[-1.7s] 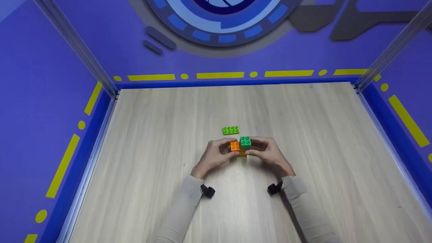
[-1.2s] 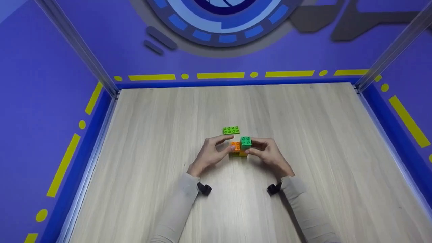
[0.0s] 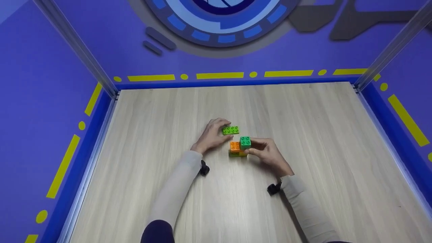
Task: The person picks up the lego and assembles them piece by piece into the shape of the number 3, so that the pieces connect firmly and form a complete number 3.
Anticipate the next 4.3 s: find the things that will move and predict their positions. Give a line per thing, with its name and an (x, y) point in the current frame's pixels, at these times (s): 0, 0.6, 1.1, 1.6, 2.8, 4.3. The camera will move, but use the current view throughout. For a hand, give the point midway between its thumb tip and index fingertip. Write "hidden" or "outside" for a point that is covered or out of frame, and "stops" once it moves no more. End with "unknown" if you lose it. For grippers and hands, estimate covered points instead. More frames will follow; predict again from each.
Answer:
left hand: (234, 132) (237, 132) (237, 132) (238, 131) (239, 130) (244, 135)

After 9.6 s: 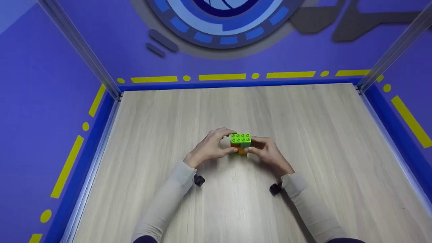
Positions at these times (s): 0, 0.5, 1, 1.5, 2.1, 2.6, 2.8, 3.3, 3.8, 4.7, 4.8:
dark green square brick: (246, 144) (246, 144) (246, 144) (246, 140) (246, 128) (245, 125) (245, 124) (243, 121) stops
lime green flat plate: (241, 138) (241, 138) (241, 138) (242, 133) (242, 121) (241, 117) (241, 117) (238, 114) (238, 113) (237, 116) (237, 116)
orange, yellow and lime brick stack: (240, 150) (240, 150) (239, 150) (239, 147) (240, 139) (240, 135) (240, 135) (239, 134) stops
left hand: (240, 144) (236, 147) (235, 149) (235, 145) (236, 136) (236, 134) (236, 133) stops
right hand: (246, 146) (246, 146) (248, 146) (249, 143) (250, 134) (250, 130) stops

